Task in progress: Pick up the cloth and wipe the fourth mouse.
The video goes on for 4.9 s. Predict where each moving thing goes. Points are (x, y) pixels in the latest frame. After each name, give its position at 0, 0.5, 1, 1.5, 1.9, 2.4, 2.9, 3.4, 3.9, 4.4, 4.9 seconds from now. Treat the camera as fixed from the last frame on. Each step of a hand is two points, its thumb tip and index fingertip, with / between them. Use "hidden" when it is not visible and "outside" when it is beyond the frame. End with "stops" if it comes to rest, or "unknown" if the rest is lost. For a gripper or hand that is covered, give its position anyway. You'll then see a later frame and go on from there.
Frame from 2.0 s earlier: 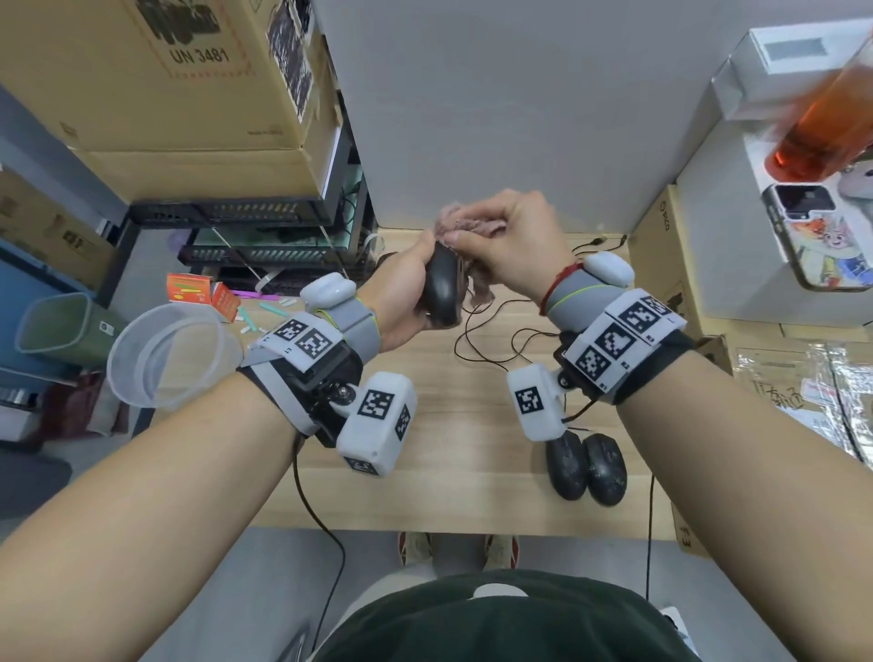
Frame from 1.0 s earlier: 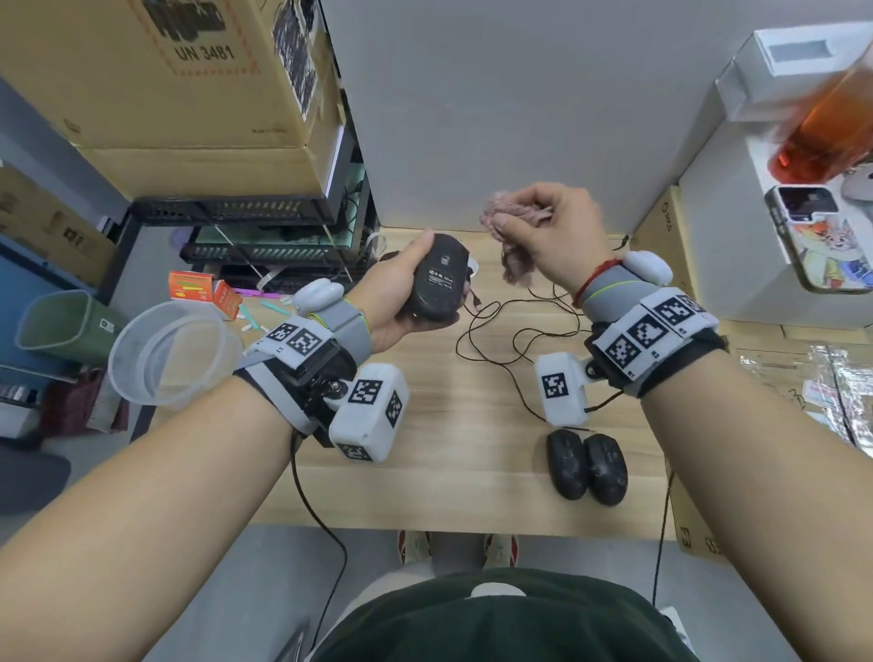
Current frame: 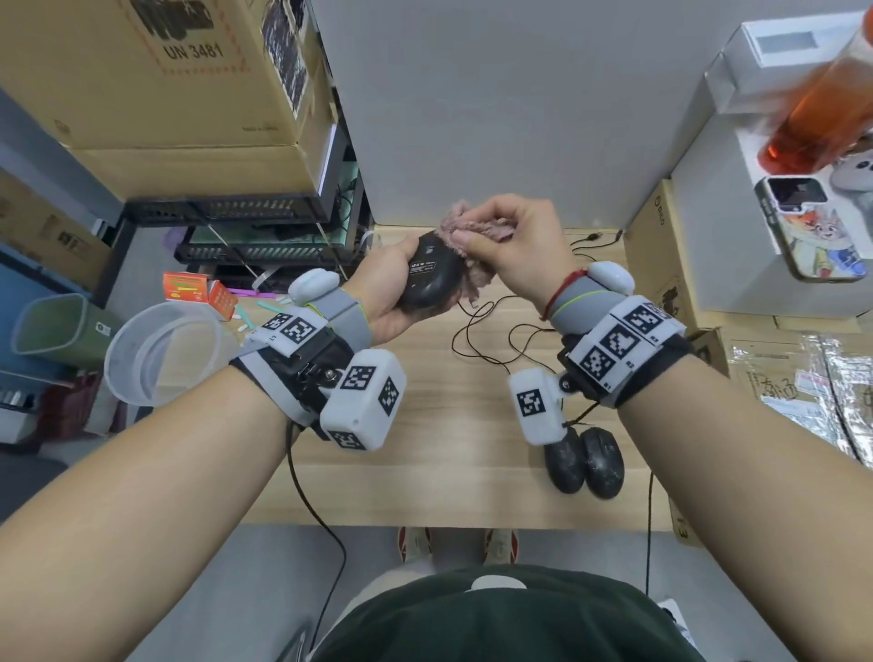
black wired mouse: (431, 274) (438, 287) (439, 302) (427, 304) (415, 295) (420, 322) (417, 316) (402, 336) (391, 327) (381, 329) (416, 328)
pink cloth: (469, 244) (478, 248) (486, 265) (474, 279) (443, 328) (486, 270) (482, 301) (483, 276) (506, 270) (539, 256) (471, 282)
left hand: (418, 239)/(446, 248) (427, 240)/(449, 260) (442, 254)/(456, 277) (430, 258)/(451, 278) (416, 262)/(432, 278) (437, 306)/(451, 291) (434, 317)/(463, 284) (474, 287)/(456, 310) (432, 258)/(431, 279) (419, 263)/(413, 290) (435, 247)/(430, 290)
right hand: (445, 238)/(459, 235) (457, 243)/(465, 235) (472, 254)/(480, 250) (465, 275)/(452, 259) (447, 339)/(415, 337) (481, 277)/(477, 250) (467, 305)/(463, 293) (467, 283)/(469, 282) (495, 284)/(509, 286) (521, 262)/(533, 273) (460, 294)/(469, 293)

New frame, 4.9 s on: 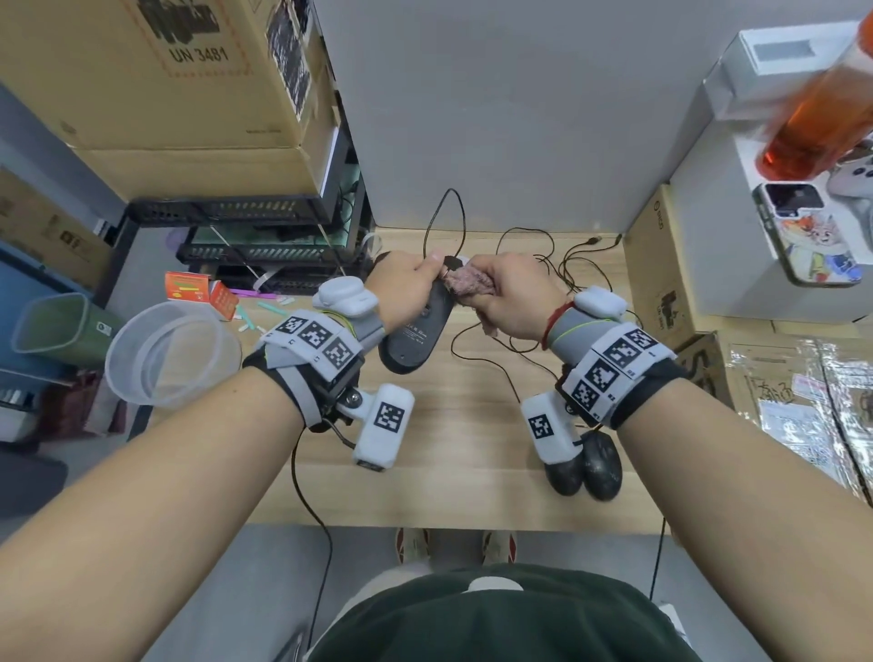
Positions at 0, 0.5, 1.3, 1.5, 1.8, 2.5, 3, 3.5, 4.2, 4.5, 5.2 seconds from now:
black wired mouse: (416, 329) (360, 287) (410, 326) (409, 323) (412, 303) (397, 328) (416, 309) (413, 304) (405, 323) (421, 321) (426, 328)
pink cloth: (471, 284) (556, 301) (463, 280) (462, 281) (495, 291) (534, 257) (476, 273) (477, 279) (526, 248) (477, 254) (523, 292)
left hand: (436, 248)/(430, 292) (355, 195)/(394, 238) (438, 246)/(426, 291) (429, 245)/(425, 284) (419, 226)/(445, 264) (438, 246)/(446, 297) (436, 234)/(450, 269) (437, 231)/(443, 261) (436, 250)/(440, 284) (465, 235)/(460, 286) (472, 267)/(466, 284)
right hand: (460, 295)/(469, 295) (551, 326)/(562, 321) (448, 286)/(460, 287) (450, 288)/(461, 288) (484, 299)/(500, 301) (522, 261)/(526, 281) (464, 277)/(475, 280) (470, 287)/(483, 289) (512, 257)/(525, 278) (464, 262)/(487, 273) (515, 302)/(519, 295)

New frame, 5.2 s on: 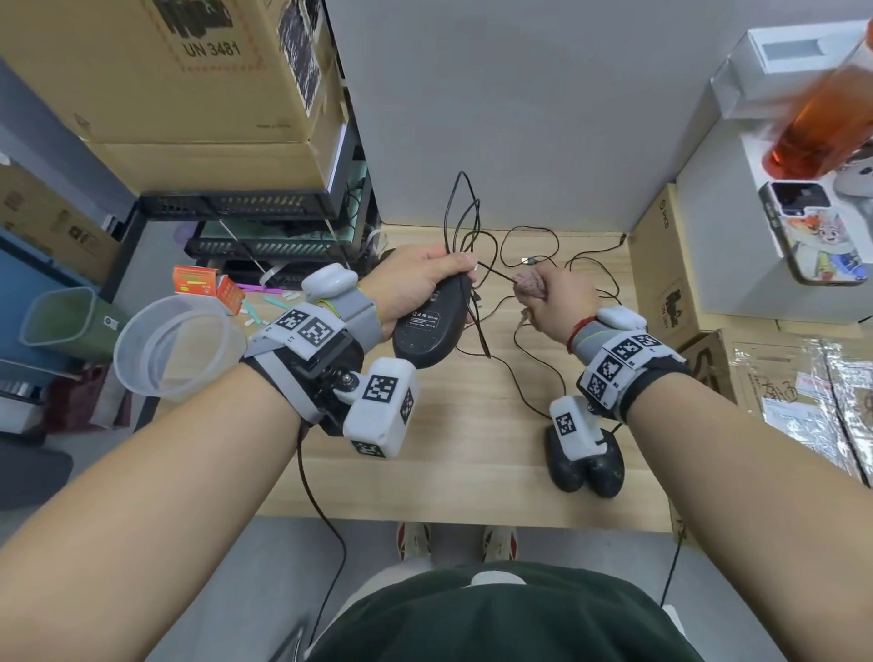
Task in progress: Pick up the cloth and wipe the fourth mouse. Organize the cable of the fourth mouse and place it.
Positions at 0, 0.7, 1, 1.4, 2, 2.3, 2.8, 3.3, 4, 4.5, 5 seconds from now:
black wired mouse: (431, 321) (391, 312) (400, 357) (401, 375) (396, 306) (393, 289) (406, 238) (395, 229) (417, 286) (409, 289) (451, 308)
pink cloth: (529, 284) (535, 340) (495, 419) stops
left hand: (478, 260)/(471, 277) (427, 249)/(422, 266) (437, 305)/(431, 325) (442, 312)/(430, 346) (435, 306)/(431, 288) (438, 289)/(433, 273) (437, 224)/(436, 231) (409, 213)/(414, 219) (429, 299)/(424, 278) (413, 303)/(416, 276) (450, 332)/(437, 279)
right hand: (520, 297)/(524, 291) (527, 358)/(535, 351) (490, 381)/(497, 361) (456, 302)/(458, 306) (464, 263)/(467, 270) (470, 225)/(488, 241) (443, 240)/(446, 290) (431, 270)/(450, 306) (417, 241)/(439, 256) (460, 253)/(475, 262) (444, 246)/(462, 256)

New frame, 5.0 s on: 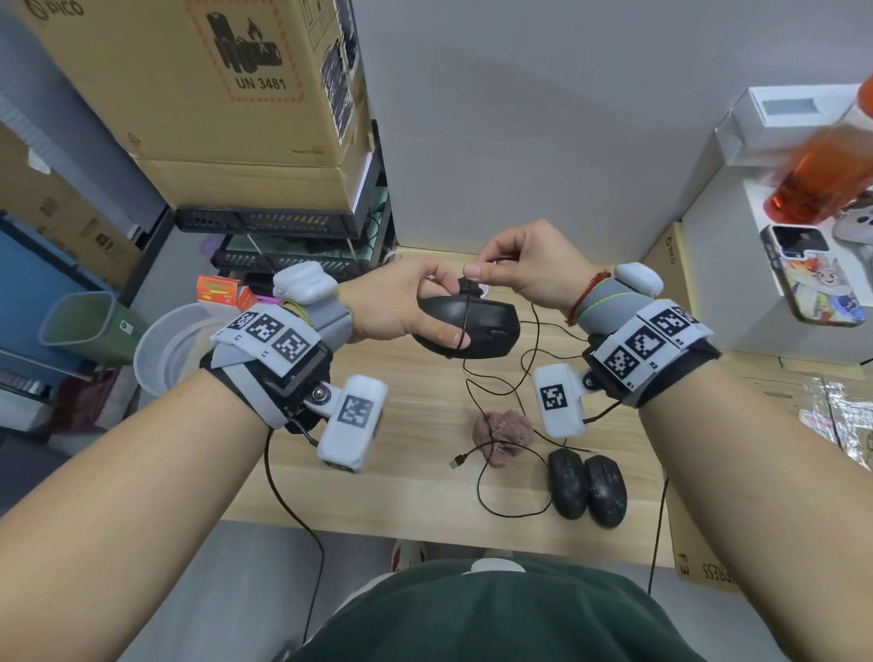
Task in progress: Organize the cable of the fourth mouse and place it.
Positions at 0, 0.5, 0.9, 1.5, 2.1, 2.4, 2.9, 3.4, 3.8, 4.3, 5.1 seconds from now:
black wired mouse: (467, 326) (448, 248) (435, 291) (475, 313) (427, 288) (451, 319) (450, 250) (444, 327) (473, 301) (426, 299) (444, 242)
left hand: (465, 348)/(454, 298) (458, 266)/(422, 236) (450, 314)/(430, 269) (455, 330)/(449, 267) (436, 307)/(409, 248) (443, 340)/(437, 272) (446, 272)/(405, 221) (442, 348)/(430, 282) (457, 320)/(431, 258) (433, 318)/(403, 265) (433, 265)/(394, 226)
right hand: (463, 268)/(479, 278) (448, 290)/(446, 318) (444, 287)/(457, 309) (463, 277)/(478, 293) (441, 289)/(452, 308) (457, 259)/(468, 272) (452, 297)/(450, 316) (448, 269)/(462, 291) (469, 290)/(480, 299) (442, 279)/(453, 307) (452, 292)/(450, 320)

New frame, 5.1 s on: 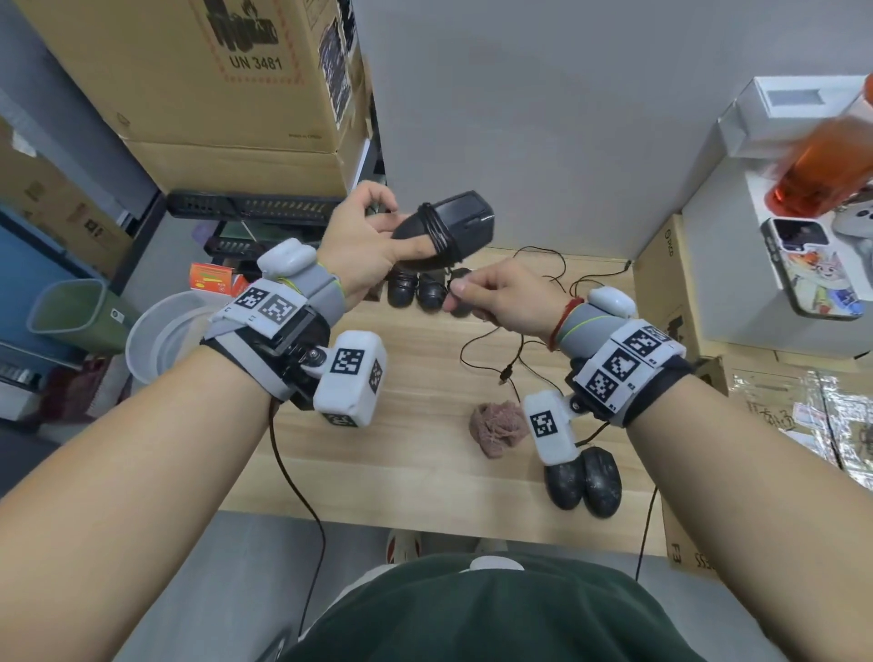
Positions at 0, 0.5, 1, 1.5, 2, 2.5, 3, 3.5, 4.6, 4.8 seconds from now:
black wired mouse: (445, 231) (455, 314) (461, 236) (450, 259) (431, 317) (412, 374) (408, 397) (427, 357) (442, 315) (439, 317)
pink cloth: (498, 427) (498, 427) (498, 427) (498, 427) (498, 427) (488, 423) (463, 414) (451, 382) (466, 343) (475, 415)
left hand: (433, 254)/(393, 213) (445, 331)/(444, 268) (451, 253)/(435, 216) (446, 260)/(443, 246) (442, 279)/(442, 298) (419, 347)/(411, 368) (413, 374)/(405, 395) (437, 337)/(431, 368) (454, 289)/(444, 315) (450, 294)/(445, 313)
right hand: (452, 282)/(449, 310) (447, 267)/(463, 281) (468, 272)/(463, 273) (459, 279)/(461, 293) (450, 305)/(460, 298) (471, 415)/(481, 407) (466, 418)/(469, 411) (443, 395)/(450, 383) (466, 349)/(476, 342) (481, 409)/(482, 404)

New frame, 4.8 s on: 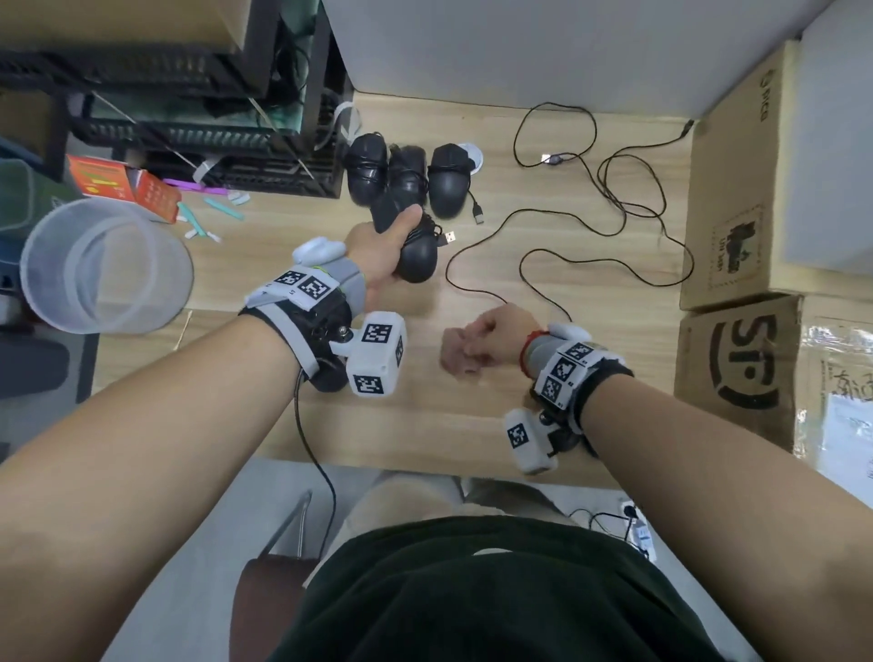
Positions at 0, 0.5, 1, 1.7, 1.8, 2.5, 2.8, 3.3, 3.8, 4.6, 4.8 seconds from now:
black wired mouse: (408, 238) (431, 230) (474, 215) (513, 182) (519, 179) (493, 181) (498, 177) stops
left hand: (420, 205)/(417, 230) (443, 201)/(436, 223) (490, 193)/(482, 210) (490, 180)/(487, 200) (489, 193)/(485, 191) (506, 207)/(496, 194) (525, 205)/(505, 192) (510, 195)/(485, 179) (459, 198)/(454, 186) (465, 194)/(456, 184) (468, 196)/(461, 184)
right hand: (467, 351)/(468, 345) (473, 248)/(474, 235) (568, 247)/(577, 258) (507, 182)/(513, 182) (511, 176)/(521, 180) (491, 183)/(494, 165) (483, 181)/(477, 191) (487, 173)/(492, 192) (485, 181)/(510, 183) (492, 172)/(515, 157) (498, 176)/(513, 157)

